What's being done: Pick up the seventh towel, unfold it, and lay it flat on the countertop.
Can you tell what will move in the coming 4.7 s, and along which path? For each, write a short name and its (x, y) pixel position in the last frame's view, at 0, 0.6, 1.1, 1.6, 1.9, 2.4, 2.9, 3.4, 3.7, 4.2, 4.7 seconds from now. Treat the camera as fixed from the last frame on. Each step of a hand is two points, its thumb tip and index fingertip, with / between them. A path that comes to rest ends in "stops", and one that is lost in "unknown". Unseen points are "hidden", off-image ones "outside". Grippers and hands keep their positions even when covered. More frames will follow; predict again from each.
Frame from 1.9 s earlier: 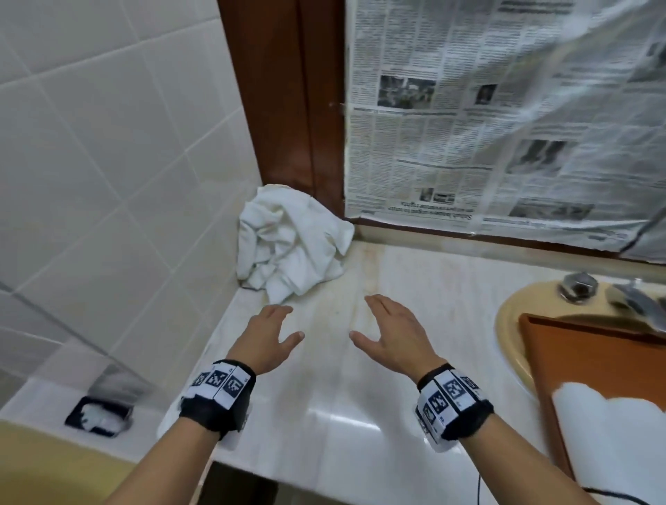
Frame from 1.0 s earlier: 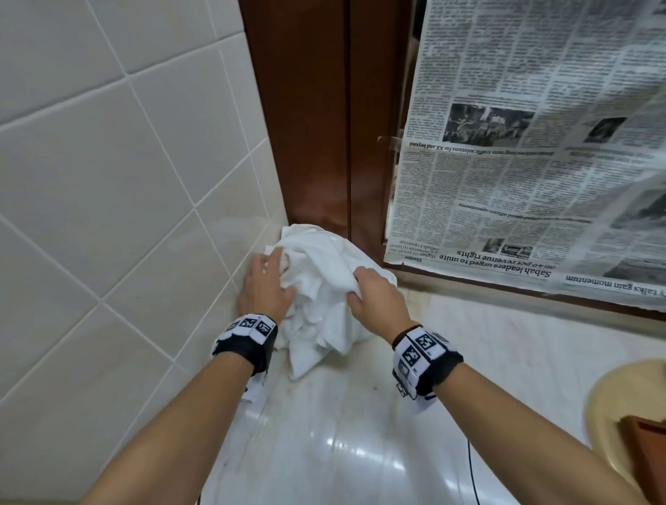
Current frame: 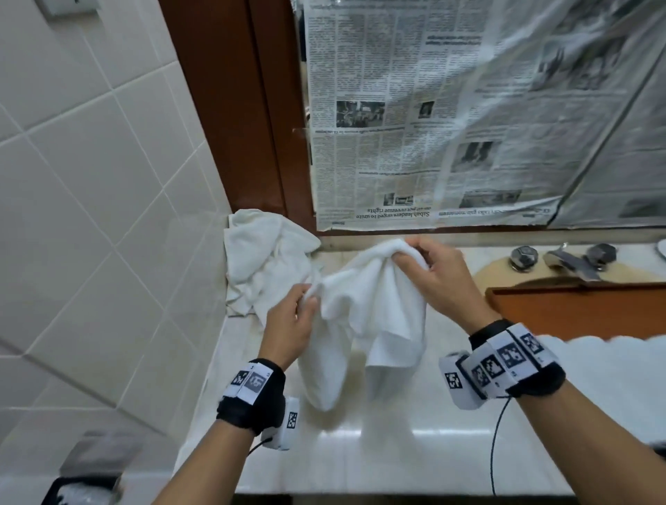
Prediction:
white hand towel: (362, 312) (375, 359) (385, 350) (362, 342) (358, 342) (365, 343) (365, 346) (416, 447) (437, 498) outside outside
left hand: (315, 297)/(317, 295) (397, 410)/(380, 376) (359, 345)/(354, 343) (358, 348)/(342, 329) (335, 367)/(326, 338) (322, 333)/(326, 335) (344, 338)/(334, 344) (406, 446)/(390, 456) (409, 466)/(407, 474) (356, 460)/(353, 480) (390, 451)/(381, 475)
right hand: (398, 255)/(396, 253) (444, 384)/(443, 363) (437, 337)/(448, 350) (388, 355)/(399, 320) (394, 349)/(409, 355) (422, 327)/(426, 329) (411, 317)/(416, 324) (438, 400)/(437, 409) (477, 464)/(481, 474) (488, 468)/(499, 484) outside/(389, 463)

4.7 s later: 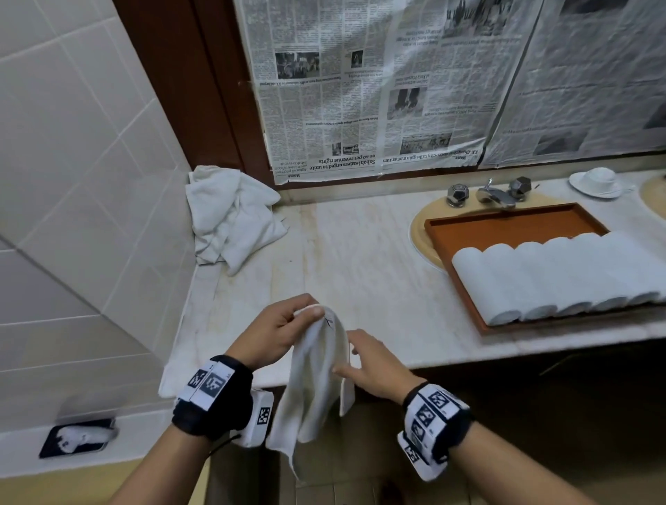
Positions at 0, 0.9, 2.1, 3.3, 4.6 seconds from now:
white hand towel: (314, 380) (349, 335) (367, 312) (355, 302) (354, 263)
left hand: (321, 307)/(316, 326) (275, 281)/(272, 288) (266, 278)/(266, 279) (267, 220)/(263, 223) (303, 221)/(297, 214)
right hand: (330, 367)/(334, 342) (413, 277)/(416, 284) (424, 241)/(427, 245) (422, 206)/(422, 208) (379, 214)/(381, 207)

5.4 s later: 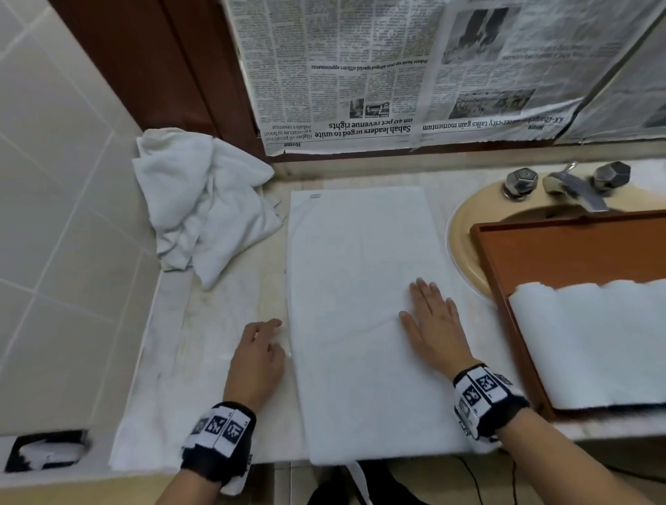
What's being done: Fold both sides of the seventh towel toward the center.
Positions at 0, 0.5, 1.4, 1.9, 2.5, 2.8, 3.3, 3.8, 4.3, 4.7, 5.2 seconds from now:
left hand: (277, 346)/(281, 323) (297, 384)/(289, 384) (300, 417)/(288, 402) (293, 435)/(288, 429) (285, 425)/(282, 394) (341, 368)/(338, 336) (341, 342)/(331, 313) (324, 306)/(313, 279) (328, 266)/(317, 246) (338, 234)/(335, 216) (335, 223)/(320, 205)
right hand: (406, 313)/(415, 286) (395, 364)/(402, 326) (395, 374)/(400, 333) (398, 383)/(402, 341) (400, 383)/(407, 342) (376, 372)/(376, 335) (389, 354)/(390, 321) (399, 308)/(406, 280) (402, 267)/(407, 244) (358, 239)/(355, 221) (424, 239)/(435, 226)

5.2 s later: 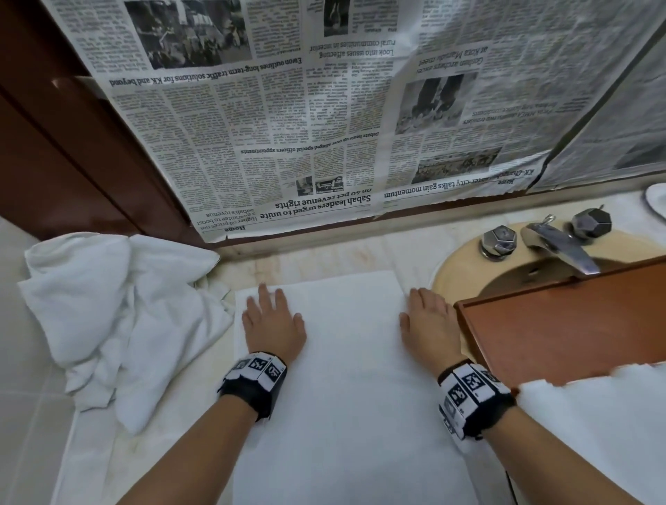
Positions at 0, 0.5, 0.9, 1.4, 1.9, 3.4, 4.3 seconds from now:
white hand towel: (343, 406) (343, 406) (349, 407) (348, 407) (353, 410) (308, 433) (325, 417)
left hand: (297, 313)/(278, 290) (383, 295)/(399, 279) (379, 289)/(389, 285) (409, 302)/(391, 289) (394, 278)/(392, 283) (252, 305)/(250, 320) (245, 312)/(243, 313)
right hand: (403, 320)/(413, 301) (418, 363)/(425, 353) (423, 351)/(426, 347) (420, 358)/(423, 356) (423, 348)/(429, 360) (268, 389)/(277, 391) (332, 331)/(337, 325)

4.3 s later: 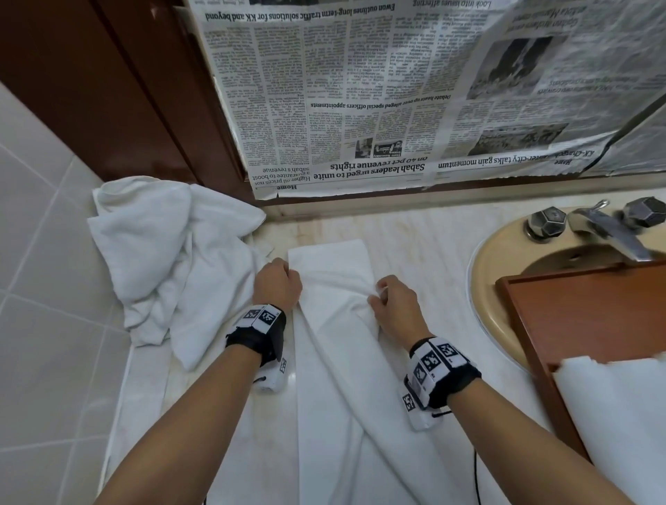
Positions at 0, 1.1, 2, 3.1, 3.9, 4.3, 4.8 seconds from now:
white hand towel: (349, 380) (374, 376) stops
left hand: (289, 271)/(286, 272) (323, 305)/(320, 283) (360, 290)/(358, 265) (370, 411)/(356, 371) (366, 465)/(351, 412) (364, 475)/(346, 410) (429, 307)/(414, 290)
right hand: (374, 296)/(379, 291) (475, 292)/(474, 294) (373, 301)/(367, 274) (420, 404)/(417, 363) (446, 449)/(449, 404) (454, 438)/(456, 390) (490, 381)/(493, 379)

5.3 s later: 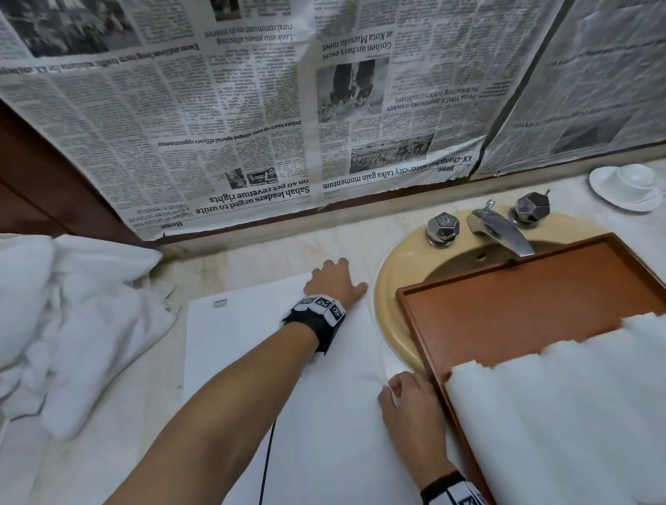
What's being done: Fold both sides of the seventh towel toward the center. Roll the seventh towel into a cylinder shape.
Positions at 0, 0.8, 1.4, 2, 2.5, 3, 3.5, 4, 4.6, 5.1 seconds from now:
white hand towel: (317, 406) (323, 402) (284, 401) (280, 437) (276, 441) (289, 428) (290, 416) (297, 396) (295, 418) (295, 405)
left hand: (363, 283)/(343, 273) (339, 253)/(341, 256) (240, 269)/(241, 274) (186, 313)/(192, 315) (189, 320)/(183, 320) (202, 386)/(200, 363) (211, 402)/(208, 373) (231, 354)/(220, 336) (230, 373)/(222, 362) (221, 414)/(216, 383)
right hand: (385, 390)/(391, 395) (383, 351)/(383, 346) (278, 357)/(283, 366) (208, 402)/(214, 406) (201, 410)/(216, 414) (227, 440)/(240, 447) (249, 484)/(264, 492) (300, 402)/(307, 412) (242, 472)/(251, 474) outside

